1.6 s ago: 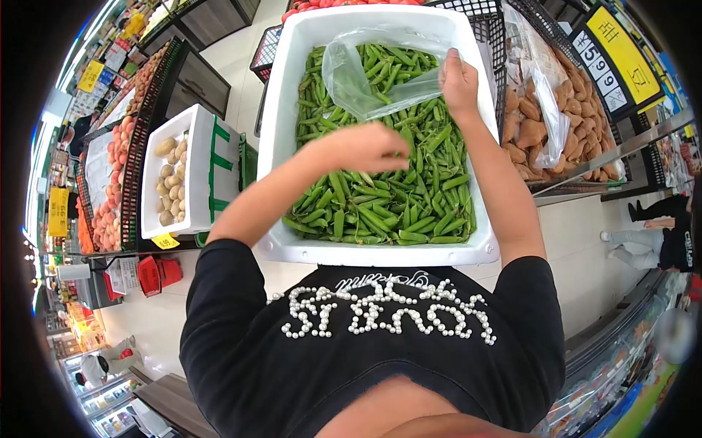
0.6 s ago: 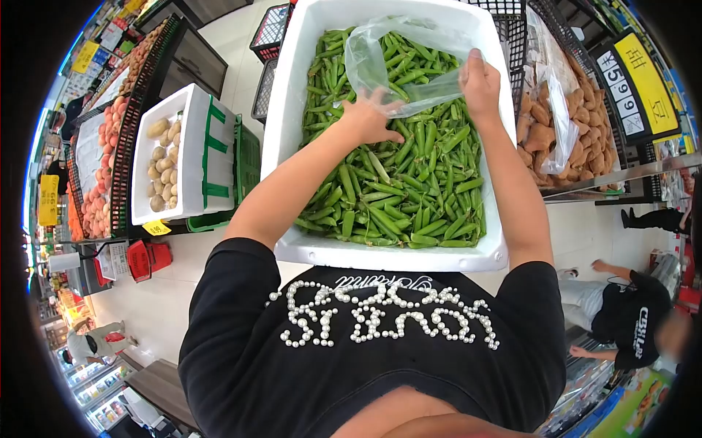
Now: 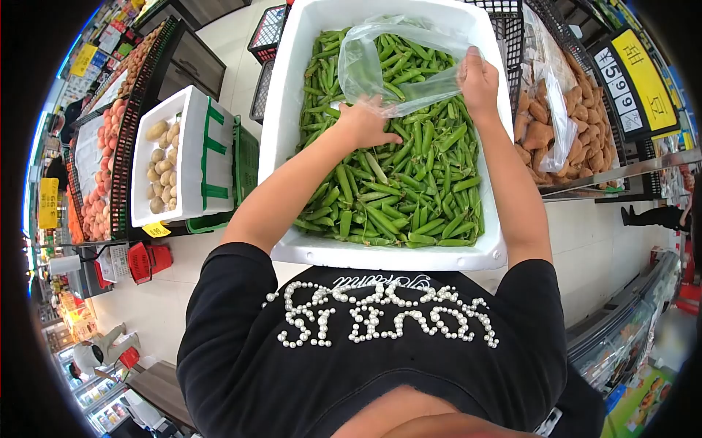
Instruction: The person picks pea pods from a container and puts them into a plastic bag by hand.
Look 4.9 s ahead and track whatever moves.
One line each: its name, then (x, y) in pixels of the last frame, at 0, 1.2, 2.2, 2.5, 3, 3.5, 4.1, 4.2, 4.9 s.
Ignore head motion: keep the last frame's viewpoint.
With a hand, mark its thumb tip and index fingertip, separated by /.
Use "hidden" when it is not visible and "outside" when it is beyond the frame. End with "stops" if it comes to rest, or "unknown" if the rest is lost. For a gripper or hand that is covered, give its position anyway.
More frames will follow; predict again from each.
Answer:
clear plastic bag: (398, 65) (398, 65) (398, 64) (397, 56) (423, 62) (409, 59) (411, 62) stops
handful of green pea pods: hidden hidden (403, 157) (382, 103) hidden hidden hidden hidden hidden
left hand: (401, 145)/(393, 106) (396, 163)/(399, 141) (405, 173)/(421, 157) (393, 78)/(405, 80) (457, 32)/(455, 25) (424, 182)/(433, 157) (422, 163)/(407, 124) (423, 171)/(412, 128) (425, 222)/(454, 173)
right hand: (471, 48)/(469, 77) (470, 50)/(467, 77) (471, 48)/(467, 75) (458, 52)/(458, 79) (465, 60)/(458, 84) (474, 50)/(470, 79) (457, 50)/(456, 81) stops

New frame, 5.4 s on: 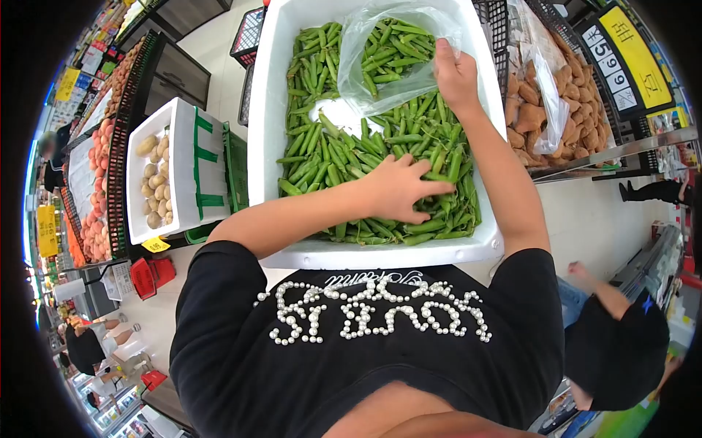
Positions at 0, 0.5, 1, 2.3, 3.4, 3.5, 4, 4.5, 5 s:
clear plastic bag: (395, 57) (394, 55) (397, 52) (395, 40) (389, 39) (383, 37) (397, 38) (377, 47) (380, 55)
handful of green pea pods: hidden (434, 186) (432, 179) (368, 89) (365, 77) (361, 73) hidden hidden hidden
left hand: (421, 217)/(453, 189) (421, 222)/(453, 204) (420, 214)/(450, 200) (361, 55)/(381, 58) (351, 59)/(361, 59) (345, 57)/(344, 50) (399, 9)/outside (364, 61)/(368, 33) (399, 213)/(428, 164)
right hand: (439, 42)/(444, 71) (440, 41)/(445, 70) (445, 48)/(450, 68) (417, 58)/(427, 78) (409, 58)/(421, 78) (415, 56)/(425, 78) (426, 60)/(433, 82) (449, 49)/(448, 84) (454, 66)/(448, 99)

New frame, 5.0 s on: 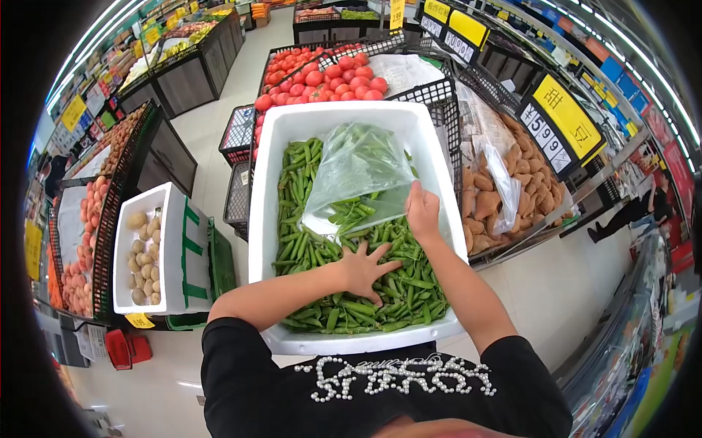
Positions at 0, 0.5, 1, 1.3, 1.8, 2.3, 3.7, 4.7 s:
handful of green pea pods: hidden hidden (400, 275) (404, 263) (350, 195) hidden hidden hidden
left hand: (378, 305)/(400, 263) (398, 286)/(402, 255) (387, 291)/(399, 274) (390, 272)/(400, 254) (334, 170)/(337, 166) (345, 193)/(337, 193) (336, 201)/(335, 194) (360, 208)/(367, 196)
right hand: (414, 180)/(411, 207) (399, 183)/(401, 207) (400, 184)/(402, 210) (406, 181)/(407, 209) (398, 184)/(400, 205) (406, 183)/(409, 199) stops

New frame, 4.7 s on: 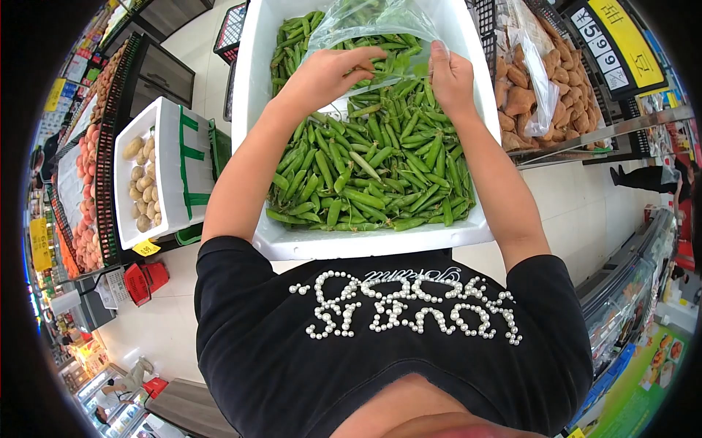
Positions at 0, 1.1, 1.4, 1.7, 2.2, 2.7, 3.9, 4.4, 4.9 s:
clear plastic bag: (375, 33) (373, 35) (373, 35) (366, 44) (362, 40) stops
leafy green pea sprig: (395, 64) (393, 65) (395, 61) (279, 9) (274, 27) (294, 4) (282, 14) (267, 24) (272, 12)
left hand: (369, 73)/(379, 58) (364, 71)/(375, 57) (361, 66)/(378, 51) (289, 15)/(297, 6) (284, 25)/(291, 21) (297, 24)/(304, 15) (283, 21)/(297, 20) (281, 28)/(288, 20) (283, 23)/(294, 14)

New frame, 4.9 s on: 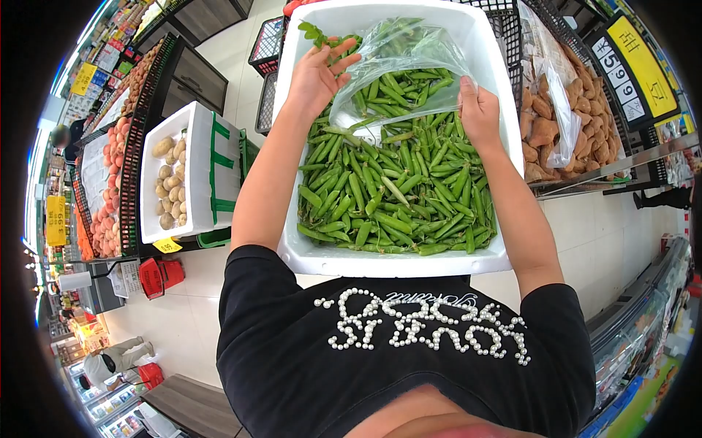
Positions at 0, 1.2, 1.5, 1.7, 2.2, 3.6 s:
clear plastic bag: (401, 69) (402, 69) (401, 69) (402, 70) (403, 71) (398, 83)
leafy green pea sprig: (316, 35) (333, 35) (332, 32) (333, 31) (328, 40) hidden
left hand: (326, 47)/(337, 40) (344, 47)/(344, 49) (342, 47)/(342, 48) (345, 46)/(344, 45) (338, 55)/(324, 53) (371, 63)/(370, 57)
right hand: (463, 79)/(460, 105) (462, 79)/(461, 106) (462, 79)/(460, 106) (462, 79)/(460, 105) (460, 79)/(458, 104) (369, 141)/(374, 139)

